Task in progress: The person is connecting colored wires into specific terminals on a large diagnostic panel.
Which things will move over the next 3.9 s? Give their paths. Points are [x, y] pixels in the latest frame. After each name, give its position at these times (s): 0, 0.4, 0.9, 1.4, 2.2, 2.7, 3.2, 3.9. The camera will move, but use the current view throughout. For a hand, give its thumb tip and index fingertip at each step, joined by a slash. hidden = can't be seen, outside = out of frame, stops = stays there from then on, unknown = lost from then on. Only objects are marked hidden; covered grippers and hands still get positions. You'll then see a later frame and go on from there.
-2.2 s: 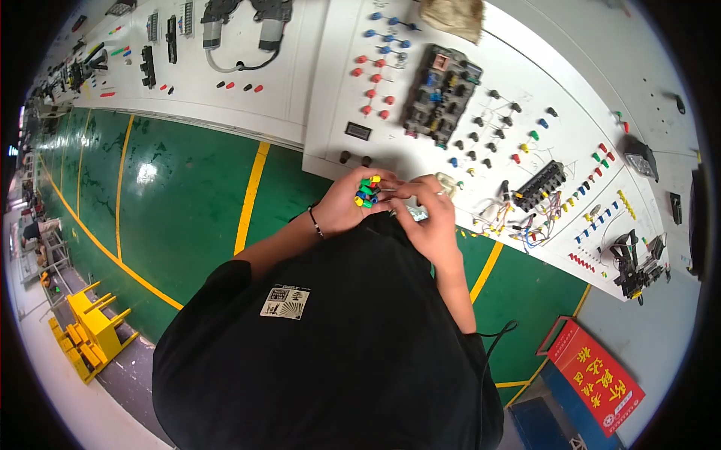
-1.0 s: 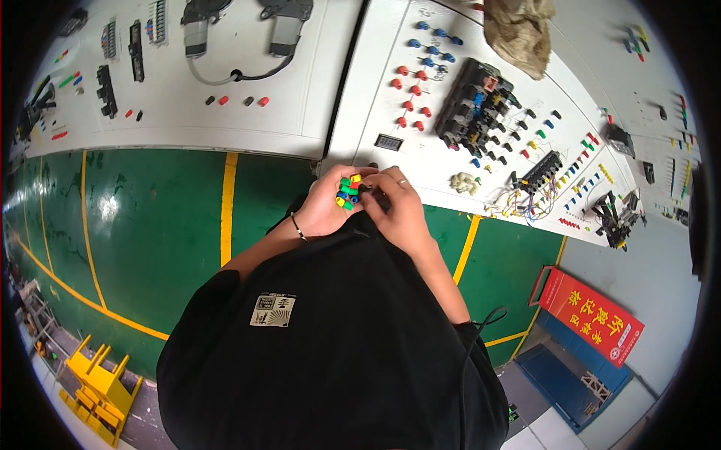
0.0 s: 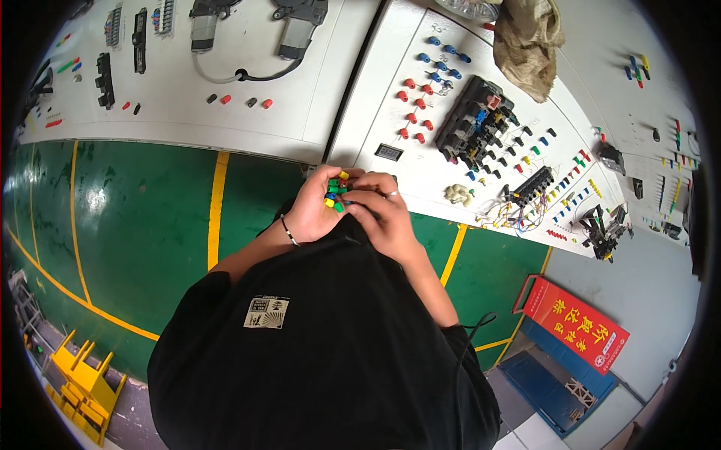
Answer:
handful of colored terminal caps: [336, 192] [331, 192] [324, 193] [323, 190] [324, 187] [323, 186] [321, 186] [314, 189]
blue terminal cap: hidden [412, 179] [459, 100] [452, 89] stops
left hand: [337, 168]/[361, 172] [333, 172]/[353, 182] [326, 171]/[345, 180] [323, 168]/[341, 176] [324, 166]/[342, 173] [322, 165]/[341, 173] [320, 165]/[339, 173] [312, 168]/[330, 175]
right hand: [352, 207]/[350, 197] [421, 183]/[408, 170] [459, 109]/[467, 99] [456, 98]/[460, 86] [451, 91]/[462, 87] [451, 89]/[461, 93] [447, 91]/[459, 93] [450, 89]/[463, 85]

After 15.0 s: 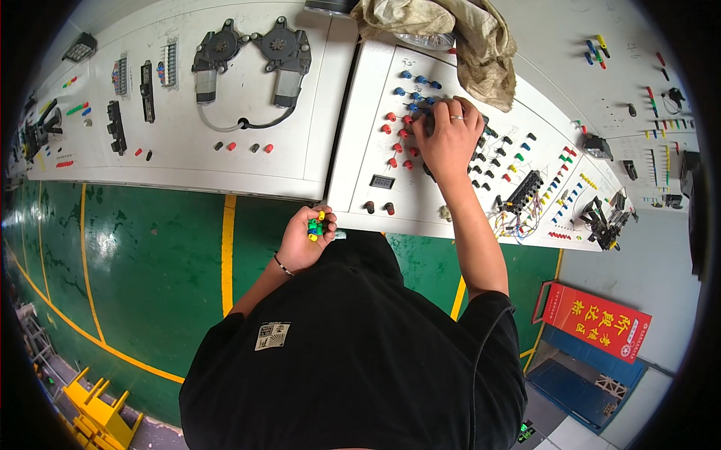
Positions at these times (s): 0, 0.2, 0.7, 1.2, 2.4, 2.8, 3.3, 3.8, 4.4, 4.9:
handful of colored terminal caps: [315, 226] [315, 227] [314, 230] [316, 235] [355, 241] [422, 239] [458, 254] [469, 258] [486, 250] [480, 246]
yellow terminal cap: hidden hidden hidden hidden hidden [490, 217] [554, 215] [545, 231] [506, 256] hidden
left hand: [316, 213]/[327, 212] [316, 213]/[327, 212] [316, 217]/[325, 215] [320, 223]/[330, 226] [364, 224]/[374, 228] [431, 225]/[439, 228] [462, 241]/[469, 242] [473, 244]/[476, 246] [484, 229]/[496, 233] [483, 231]/[489, 232]
right hand: [427, 117]/[437, 113] [426, 118]/[435, 113] [428, 118]/[434, 116] [386, 172]/[392, 160] [382, 230]/[381, 229] [497, 215]/[487, 217] [557, 217]/[553, 214] [541, 236]/[547, 228] [505, 253]/[514, 244] [499, 248]/[502, 238]

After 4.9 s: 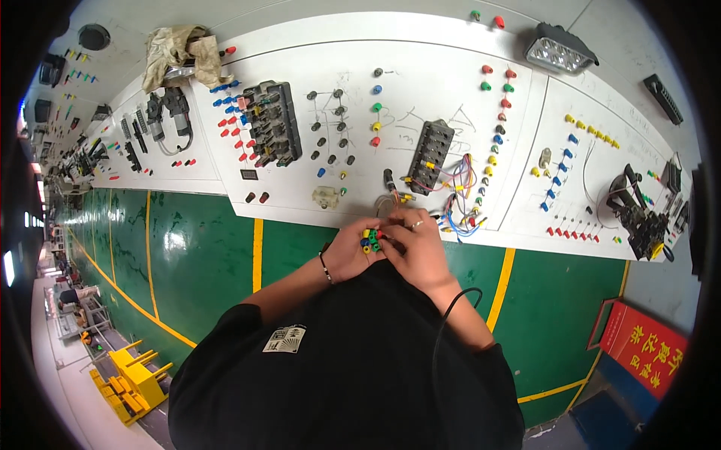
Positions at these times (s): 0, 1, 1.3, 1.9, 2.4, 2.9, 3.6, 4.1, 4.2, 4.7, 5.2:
handful of colored terminal caps: [370, 240] [368, 234] [366, 234] [368, 229] [369, 231] [370, 235] [346, 241] [319, 254] [314, 257] [316, 253] [382, 243]
red terminal cap: [380, 234] [516, 152] [503, 121] [504, 116] [505, 121] [504, 117] [509, 119] [513, 121] [511, 121] [506, 120] [501, 119]
left hand: [375, 220]/[389, 222] [376, 213]/[396, 222] [372, 214]/[393, 223] [373, 211]/[392, 219] [373, 212]/[393, 219] [374, 215]/[393, 223] [350, 224]/[367, 230] [323, 236]/[337, 243] [318, 238]/[332, 244] [317, 234]/[331, 240] [382, 223]/[398, 225]
right hand: [389, 243]/[387, 228] [511, 155]/[520, 153] [505, 129]/[510, 127] [502, 117]/[509, 130] [500, 112]/[510, 131] [500, 118]/[510, 136] [503, 112]/[510, 134] [510, 118]/[519, 135] [509, 119]/[519, 132] [505, 115]/[517, 131] [494, 116]/[504, 125]

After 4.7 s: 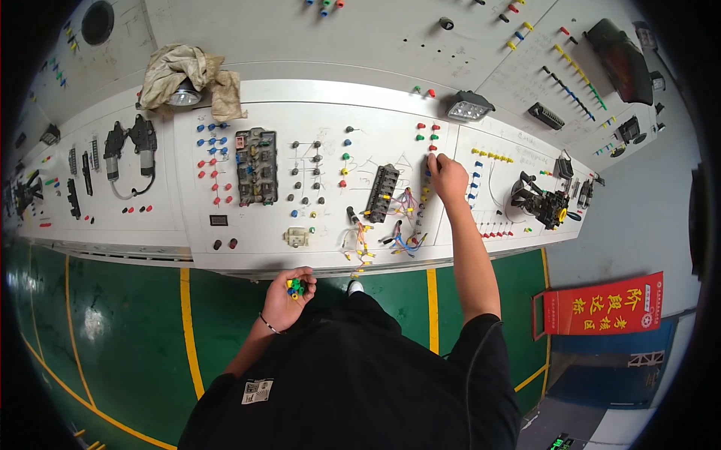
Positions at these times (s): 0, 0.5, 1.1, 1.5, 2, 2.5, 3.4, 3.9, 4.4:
handful of colored terminal caps: [295, 288] [353, 267] [376, 259] [374, 248] [366, 240] [365, 232] stops
left hand: [294, 270]/[309, 272] [350, 251]/[363, 250] [373, 243]/[385, 242] [374, 232]/[387, 235] [367, 223]/[381, 227] [366, 217]/[380, 220] [361, 216]/[373, 219] stops

